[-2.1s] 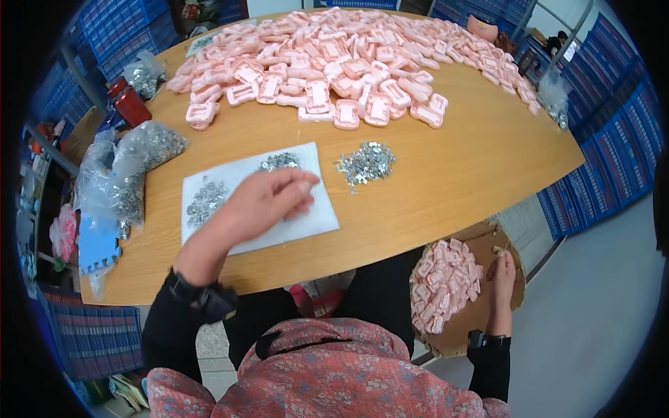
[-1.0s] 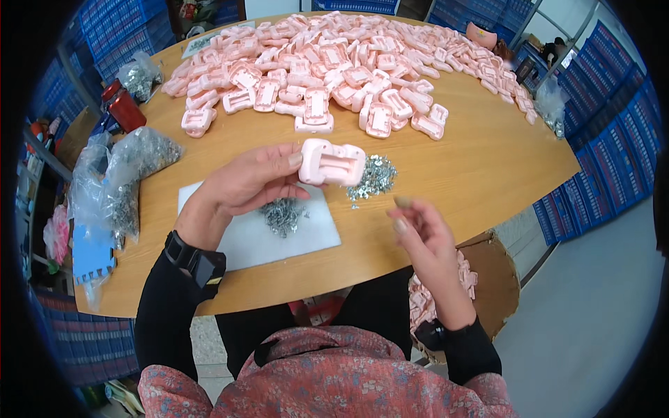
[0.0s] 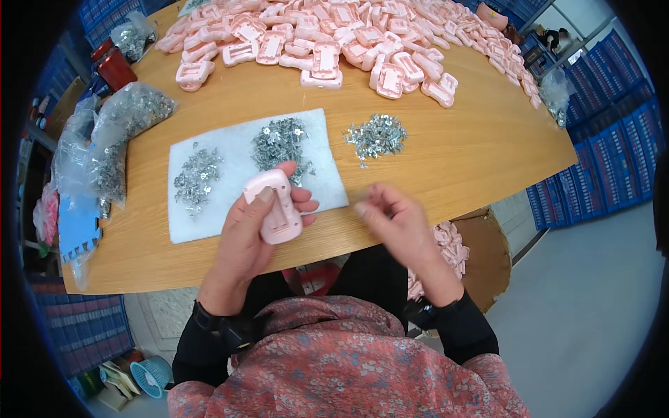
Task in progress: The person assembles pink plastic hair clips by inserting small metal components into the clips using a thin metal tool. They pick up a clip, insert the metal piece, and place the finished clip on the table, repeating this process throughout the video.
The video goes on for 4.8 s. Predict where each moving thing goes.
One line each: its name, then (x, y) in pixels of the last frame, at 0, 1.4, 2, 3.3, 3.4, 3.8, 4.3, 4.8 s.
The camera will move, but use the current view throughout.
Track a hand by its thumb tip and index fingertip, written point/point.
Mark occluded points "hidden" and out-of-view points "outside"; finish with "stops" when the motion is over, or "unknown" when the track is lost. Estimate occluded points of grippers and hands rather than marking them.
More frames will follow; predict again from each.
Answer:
pink plastic shell: (274, 207) (281, 220) (280, 218) (311, 206) (312, 209) (314, 226) (317, 230) (320, 233)
thin metal tool: hidden hidden hidden (368, 172) (367, 174) (334, 200) (325, 208) (355, 190)
small metal contact plate: hidden hidden (362, 166) (345, 191) (346, 192) (326, 201) (321, 211) hidden
left hand: (266, 188)/(290, 168) (289, 204)/(311, 192) (295, 207)/(309, 192) (337, 199)/(335, 180) (338, 201)/(337, 182) (299, 185)/(340, 194) (304, 190)/(343, 202) (305, 190)/(343, 195)
right hand: (361, 206)/(364, 198) (376, 165)/(378, 156) (368, 168)/(376, 164) (353, 193)/(349, 195) (353, 194)/(349, 196) (335, 207)/(339, 199) (337, 215)/(338, 207) (338, 208)/(335, 205)

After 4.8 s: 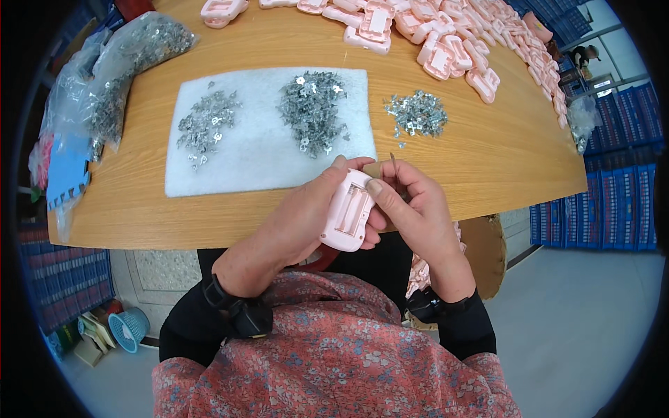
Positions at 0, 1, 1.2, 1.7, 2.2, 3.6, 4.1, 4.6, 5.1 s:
pink plastic shell: (349, 210) (356, 222) (355, 215) (312, 184) (325, 182) (294, 190) (300, 171) (297, 166) (310, 178)
thin metal tool: (394, 167) (397, 175) (413, 166) (382, 208) (347, 207) (357, 144) (360, 143) (371, 159) (371, 156)
small metal contact tab: hidden hidden hidden hidden hidden hidden (344, 142) (336, 165) (345, 182)
left hand: (338, 156)/(376, 170) (347, 203)/(366, 177) (344, 194)/(360, 176) (318, 157)/(352, 163) (333, 163)/(345, 159) (308, 176)/(322, 157) (322, 165)/(325, 140) (324, 166)/(324, 135) (333, 180)/(337, 152)
right hand: (373, 184)/(368, 180) (372, 197)/(372, 191) (384, 184)/(379, 177) (359, 200)/(354, 179) (335, 229)/(342, 185) (359, 150)/(359, 142) (356, 149)/(360, 142) (347, 172)/(354, 168) (351, 182)/(350, 182)

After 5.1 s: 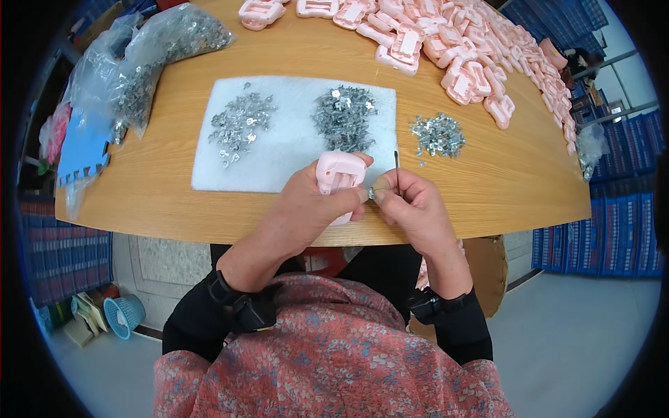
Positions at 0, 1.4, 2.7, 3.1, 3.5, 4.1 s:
pink plastic shell: (340, 186) (350, 204) (340, 195) (337, 200) (319, 198) (329, 196)
thin metal tool: (397, 171) (405, 194) (416, 184) (407, 174) (395, 171) (378, 166)
left hand: (362, 190)/(366, 165) (337, 160)/(371, 170) (353, 175)/(377, 178) (344, 173)/(375, 183) (320, 169)/(344, 192) (334, 171)/(352, 189)
right hand: (377, 194)/(376, 194) (376, 185)/(383, 173) (386, 190)/(390, 178) (375, 187)/(380, 173) (355, 180)/(352, 173) (363, 177)/(357, 172)

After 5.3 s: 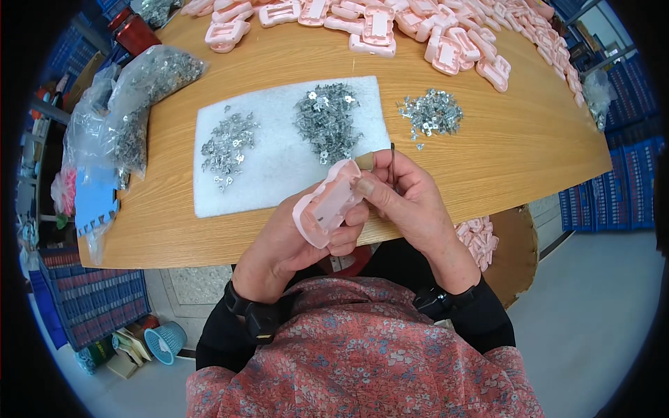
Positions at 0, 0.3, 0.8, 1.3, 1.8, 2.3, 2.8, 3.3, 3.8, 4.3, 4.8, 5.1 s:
pink plastic shell: (328, 204) (329, 207) (312, 223) (246, 235) (228, 217) (239, 187) (251, 190) (277, 203) (296, 216) (301, 218) (308, 222) (311, 223)
thin metal tool: (392, 164) (396, 160) (387, 143) (260, 112) (229, 120) (267, 150) (281, 162) (344, 171) (313, 191) (301, 198) (317, 187) (327, 181)
small metal contact tab: hidden hidden hidden hidden hidden hidden (283, 191) (294, 196) (304, 201) hidden hidden hidden
left hand: (332, 175)/(365, 183) (331, 175)/(365, 188) (302, 192)/(336, 179) (217, 209)/(246, 188) (224, 209)/(233, 179) (244, 170)/(245, 146) (278, 194)/(273, 164) (247, 165)/(300, 163) (259, 173)/(316, 170) (272, 173)/(325, 177) (278, 176)/(325, 176) (284, 178)/(327, 176)
right hand: (358, 185)/(357, 170) (357, 186)/(369, 181) (360, 170)/(361, 161) (270, 123)/(272, 114) (249, 142)/(255, 129) (269, 177)/(280, 171) (298, 201)/(305, 196) (325, 184)/(329, 181) (313, 197)/(314, 187) (322, 199)/(321, 194) stops

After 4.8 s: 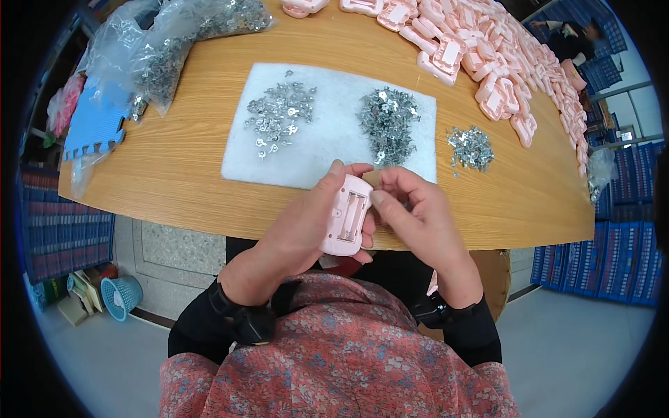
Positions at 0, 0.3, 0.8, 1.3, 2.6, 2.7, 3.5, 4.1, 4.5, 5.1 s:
pink plastic shell: (347, 215) (350, 217) (353, 219) (365, 225) (347, 216) (349, 215) hidden hidden hidden hidden
pink plastic shell: (448, 54) (448, 54) (448, 54) (448, 54) (448, 54) (448, 54) (448, 54) (414, 53) (371, 55) (259, 191)
thin metal tool: (371, 184) (382, 181) (393, 184) (413, 172) (413, 183) (413, 185) (493, 296) hidden hidden (408, 137)
left hand: (336, 161)/(372, 175) (339, 164)/(372, 175) (345, 162)/(378, 178) (346, 175)/(367, 176) (364, 188)/(391, 205) (366, 188)/(394, 205) (442, 83)/(429, 74) (445, 41)/(435, 11) (379, 26)/(378, 32) (263, 174)/(257, 133)
right hand: (374, 196)/(372, 189) (373, 198)/(367, 188) (375, 197)/(368, 186) (386, 196)/(379, 190) (387, 204)/(378, 187) (387, 205)/(378, 189) (483, 291)/(481, 291) (475, 286)/(473, 285) (495, 237)/(488, 238) (413, 149)/(411, 138)

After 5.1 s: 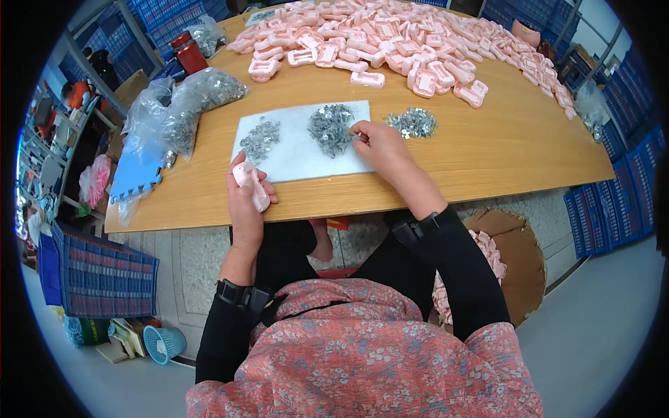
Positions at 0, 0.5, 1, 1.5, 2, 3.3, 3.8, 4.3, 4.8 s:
pink plastic shell: (252, 187) (266, 176) (264, 185) (348, 150) (348, 153) (325, 180) (323, 178) (322, 176) (312, 161)
thin metal tool: (354, 135) (373, 124) (372, 143) (384, 144) (383, 158) (345, 153) (359, 150) (361, 155) (360, 145)
small metal contact tab: hidden hidden hidden hidden (368, 149) (333, 158) (340, 154) (341, 160) (340, 167)
left hand: (251, 174)/(248, 154) (268, 176)/(261, 154) (270, 173)/(271, 157) (363, 140)/(359, 126) (362, 146)/(360, 127) (309, 144)/(346, 151) (304, 143)/(344, 150) (304, 142)/(344, 149) (289, 133)/(327, 129)
right hand: (360, 142)/(359, 135) (373, 139)/(379, 140) (374, 150)/(378, 148) (382, 146)/(382, 137) (376, 155)/(379, 142) (337, 159)/(339, 151) (345, 155)/(347, 153) (347, 159)/(349, 158) (343, 165)/(344, 165)

